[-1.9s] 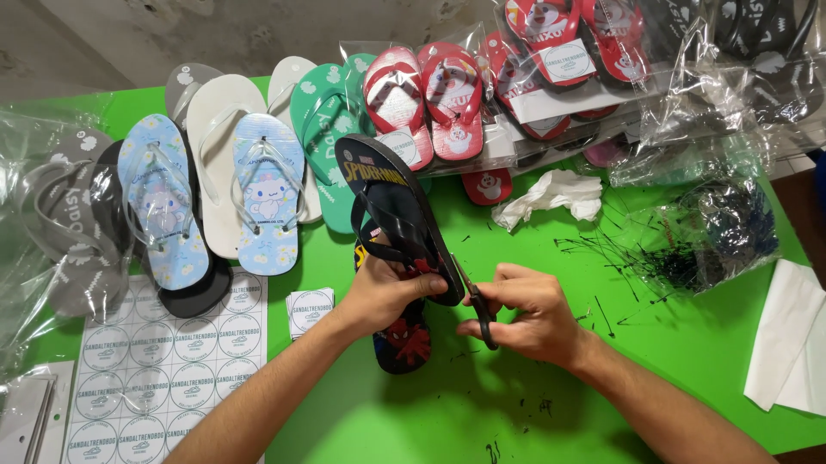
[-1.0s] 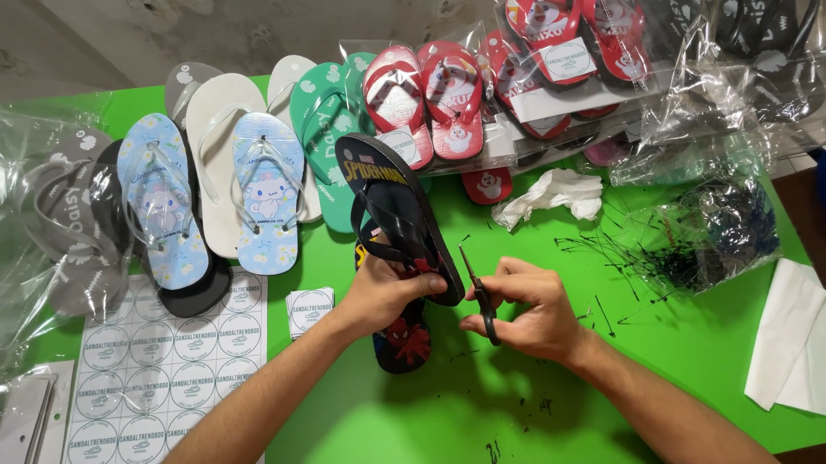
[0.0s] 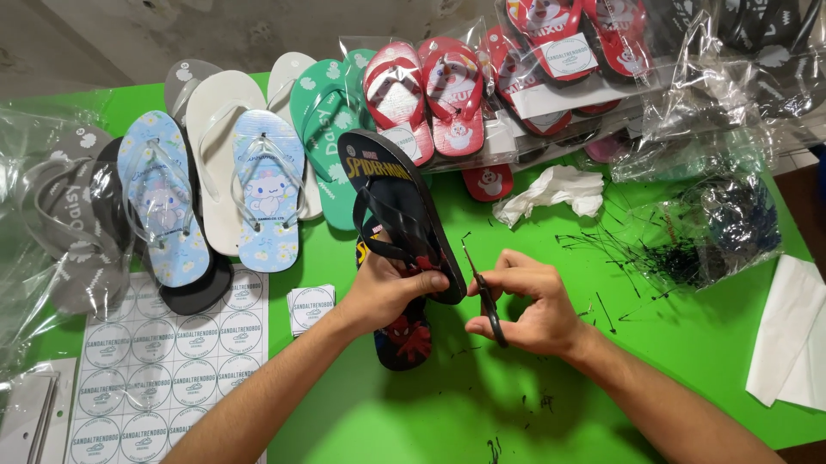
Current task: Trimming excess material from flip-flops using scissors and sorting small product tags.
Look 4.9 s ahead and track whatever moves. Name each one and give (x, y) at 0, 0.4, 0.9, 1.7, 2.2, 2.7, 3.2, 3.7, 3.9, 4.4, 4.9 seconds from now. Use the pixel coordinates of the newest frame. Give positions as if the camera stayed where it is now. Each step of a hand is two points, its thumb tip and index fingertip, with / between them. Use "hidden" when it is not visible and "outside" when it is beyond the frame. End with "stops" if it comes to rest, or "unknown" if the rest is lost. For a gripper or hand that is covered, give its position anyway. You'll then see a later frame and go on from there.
black Spider-Man flip-flop: (401, 214) (406, 216) (406, 218) (406, 216) (410, 220) (409, 221) (413, 223) stops
left hand: (444, 278)/(434, 241) (452, 289)/(443, 250) (452, 285)/(444, 251) (451, 278)/(438, 246) (456, 289)/(446, 255) (453, 287)/(442, 253) (460, 294)/(450, 256) (461, 292)/(448, 255) (468, 299)/(456, 261) (465, 295)/(451, 264) (469, 292)/(455, 267)

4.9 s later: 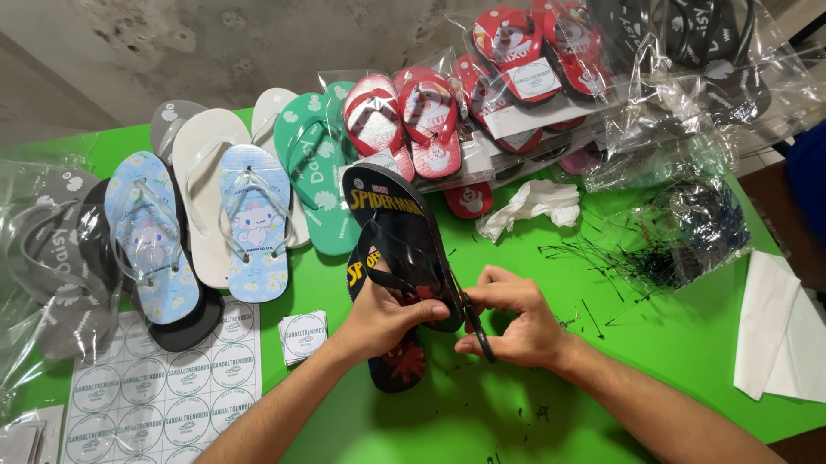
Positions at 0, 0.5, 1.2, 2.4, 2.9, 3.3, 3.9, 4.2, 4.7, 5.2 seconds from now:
black Spider-Man flip-flop: (401, 245) (405, 245) (410, 245) (405, 243) (406, 245) (403, 246) (402, 244) (396, 242) (378, 235) (379, 234)
left hand: (454, 307)/(440, 284) (461, 307)/(445, 285) (460, 304)/(445, 283) (453, 303)/(436, 277) (457, 305)/(441, 280) (452, 304)/(437, 277) (453, 306)/(436, 275) (449, 300)/(431, 275) (423, 280)/(405, 269) (428, 283)/(410, 263)

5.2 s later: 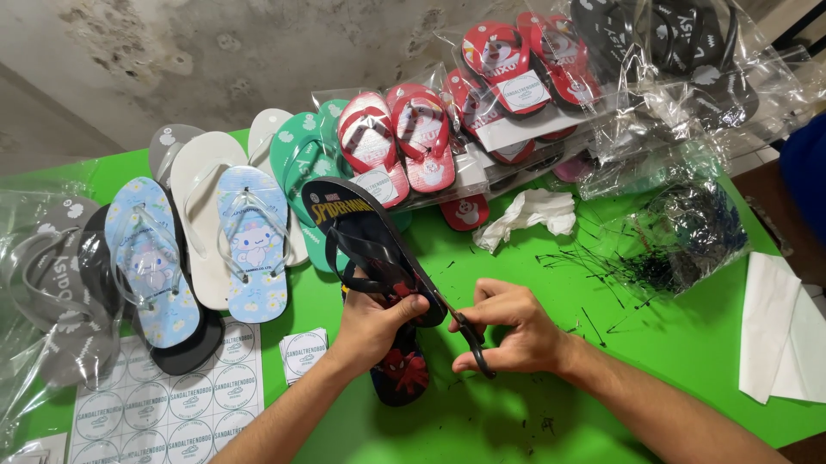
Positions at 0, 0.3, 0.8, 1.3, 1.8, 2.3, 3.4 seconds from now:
left hand: (426, 296)/(408, 277) (429, 299)/(409, 283) (426, 298)/(409, 280) (429, 300)/(417, 282) (431, 304)/(418, 288) (437, 310)/(423, 286) (441, 312)/(425, 285)

